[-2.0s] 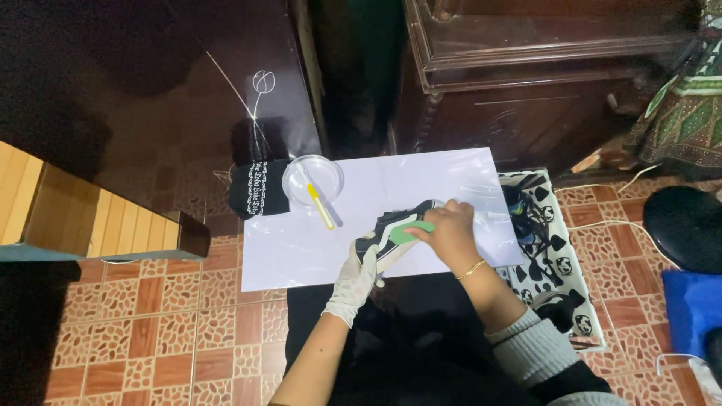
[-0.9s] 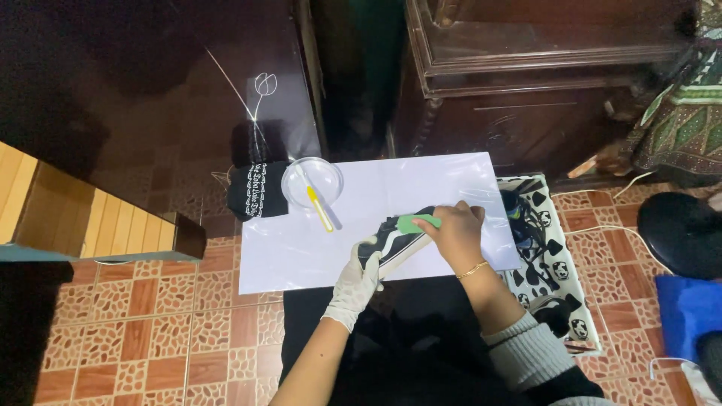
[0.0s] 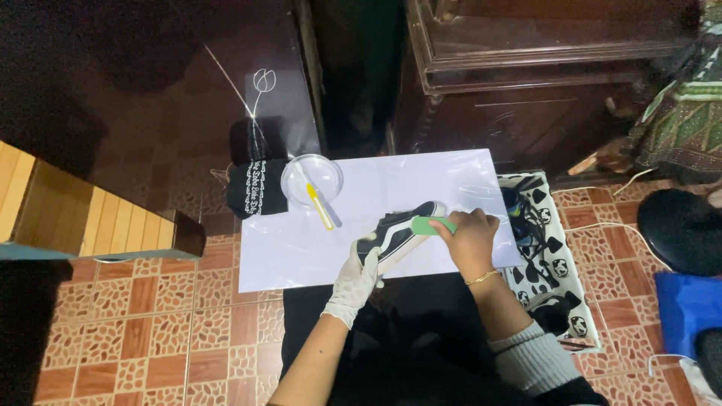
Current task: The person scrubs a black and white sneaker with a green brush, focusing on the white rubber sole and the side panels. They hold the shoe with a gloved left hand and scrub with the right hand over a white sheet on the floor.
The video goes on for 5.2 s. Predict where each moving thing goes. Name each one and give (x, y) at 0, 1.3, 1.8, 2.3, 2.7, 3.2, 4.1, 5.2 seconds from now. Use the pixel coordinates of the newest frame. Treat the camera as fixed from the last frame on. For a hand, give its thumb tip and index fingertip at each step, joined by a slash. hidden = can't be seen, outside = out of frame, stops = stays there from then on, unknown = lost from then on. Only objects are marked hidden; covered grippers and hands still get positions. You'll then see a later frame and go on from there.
black and white sneaker: (398, 233) (403, 238) (399, 237) (397, 233) (396, 235) (393, 233) (398, 233) (380, 243)
green scrub brush: (438, 227) (461, 223) (437, 249) (409, 253) (401, 261) (409, 255) (395, 256) (326, 180)
right hand: (429, 224)/(450, 227) (465, 220)/(476, 223) (443, 268)/(444, 241) (421, 270)/(413, 244) (411, 277)/(401, 251) (419, 273)/(408, 248) (402, 274)/(392, 249) (342, 183)/(334, 182)

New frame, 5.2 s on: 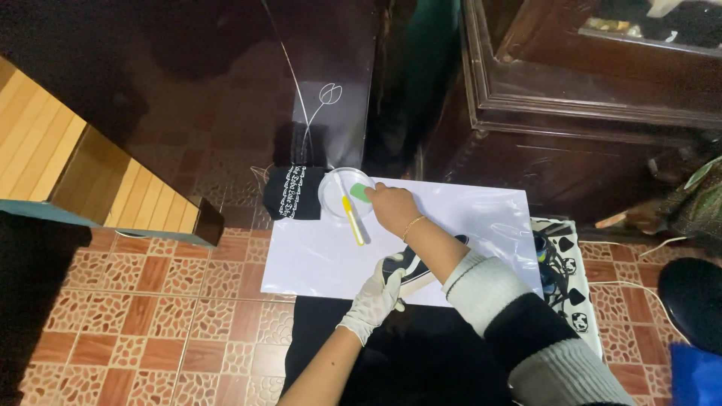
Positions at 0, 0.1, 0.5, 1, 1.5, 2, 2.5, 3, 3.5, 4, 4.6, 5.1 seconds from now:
black and white sneaker: (412, 266) (411, 264) (419, 265) (435, 261) (431, 262) (431, 260) (432, 263) (428, 266) (428, 270) (427, 266) (425, 267) (429, 258)
green scrub brush: (364, 194) (364, 194) (396, 196) (433, 274) (428, 273) (414, 276) (425, 274) (445, 263) (455, 261) (445, 261) (438, 263) (430, 274)
left hand: (401, 272)/(402, 261) (400, 271)/(401, 261) (400, 272)/(401, 261) (403, 273)/(402, 263) (402, 276)/(402, 264) (400, 274)/(401, 266) (403, 277)/(404, 266) (405, 277)/(404, 266) (415, 291)/(397, 255) stops
right hand: (381, 199)/(372, 196) (379, 199)/(372, 197) (406, 205)/(399, 190) (433, 289)/(430, 266) (429, 291)/(425, 267) (419, 295)/(415, 272) (429, 291)/(424, 266) (450, 280)/(447, 254) (459, 280)/(457, 251) (450, 279)/(448, 254) (445, 283)/(440, 258) (434, 295)/(428, 271)

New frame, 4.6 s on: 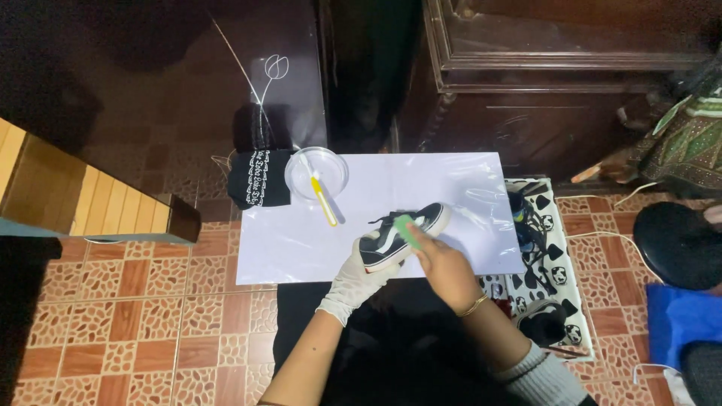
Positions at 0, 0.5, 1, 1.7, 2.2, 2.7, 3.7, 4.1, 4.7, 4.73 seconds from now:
green scrub brush: (408, 232) (401, 245) (401, 253) (427, 233) (418, 223) (405, 228) (394, 233) (446, 220) (427, 239) (417, 245)
right hand: (417, 252)/(410, 228) (407, 265)/(399, 242) (408, 273)/(401, 251) (433, 252)/(428, 227) (425, 241)/(419, 217) (411, 247)/(404, 222) (401, 252)/(393, 227) (447, 234)/(448, 207) (429, 259)/(428, 236) (427, 261)/(425, 238)

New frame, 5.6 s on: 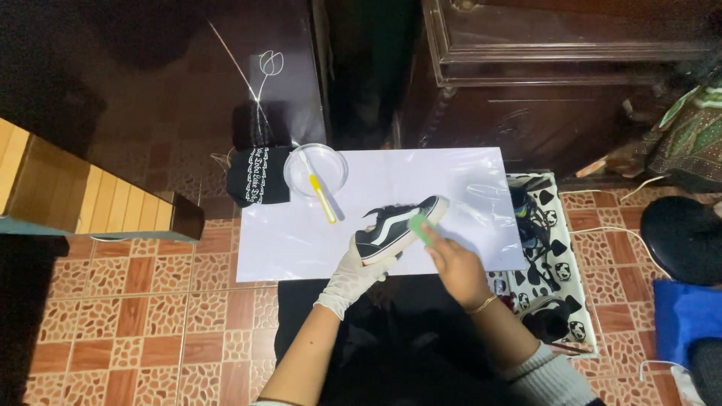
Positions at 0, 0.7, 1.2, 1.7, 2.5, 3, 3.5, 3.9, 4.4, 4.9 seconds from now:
black and white sneaker: (398, 229) (395, 227) (396, 225) (396, 230) (398, 225) (384, 235) (379, 232) (388, 234) (405, 220) (415, 220)
green scrub brush: (423, 231) (442, 215) (441, 216) (449, 217) (388, 244) (337, 173) (328, 169) (374, 176) (430, 234) (423, 232)
left hand: (395, 260)/(377, 230) (392, 256)/(372, 230) (390, 256)/(369, 229) (391, 261)/(371, 231) (387, 261)/(369, 232) (389, 260)/(373, 230) (386, 254)/(370, 228) (388, 260)/(372, 231) (404, 245)/(384, 225) (412, 251)/(394, 224)
right hand: (426, 249)/(425, 228) (445, 234)/(444, 211) (445, 233)/(442, 209) (450, 234)/(447, 209) (392, 264)/(387, 249) (349, 185)/(340, 169) (342, 174)/(335, 172) (373, 172)/(367, 160) (434, 241)/(431, 227) (410, 240)/(426, 224)

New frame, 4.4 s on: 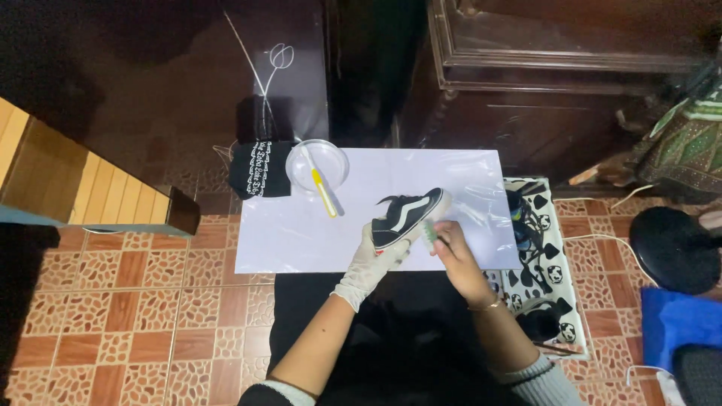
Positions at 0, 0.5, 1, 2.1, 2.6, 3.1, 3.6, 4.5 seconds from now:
green scrub brush: (432, 233) (425, 232) (438, 223) (428, 238) (443, 224) (438, 232) (411, 247) (452, 226)
left hand: (406, 244)/(387, 224) (414, 250)/(396, 223) (416, 253)/(399, 229) (411, 251)/(395, 231) (411, 252)/(393, 232) (408, 254)/(392, 234) (411, 258)/(393, 237) (409, 248)/(391, 211)
right hand: (436, 240)/(434, 227) (412, 239)/(428, 224) (426, 226)/(443, 218) (414, 246)/(431, 231) (431, 227)/(449, 222) (426, 238)/(446, 227) (401, 256)/(416, 239) (453, 231)/(457, 226)

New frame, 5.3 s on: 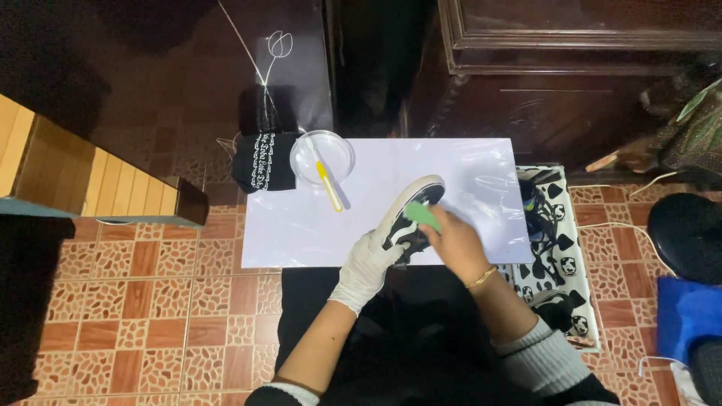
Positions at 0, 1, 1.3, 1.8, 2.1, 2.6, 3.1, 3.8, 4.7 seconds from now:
green scrub brush: (426, 218) (365, 158) (345, 159) (424, 200) (442, 230) (434, 217) (421, 230) (446, 224) (447, 208)
left hand: (413, 249)/(398, 229) (401, 257)/(373, 205) (401, 257)/(380, 208) (400, 260)/(382, 211) (403, 259)/(383, 208) (401, 254)/(384, 208) (399, 249)/(384, 207) stops
right hand: (421, 227)/(431, 210) (373, 175)/(369, 155) (359, 159)/(352, 158) (430, 208)/(419, 191) (438, 247)/(446, 220) (433, 233)/(432, 206) (422, 251)/(419, 224) (444, 242)/(444, 213) (450, 228)/(447, 201)

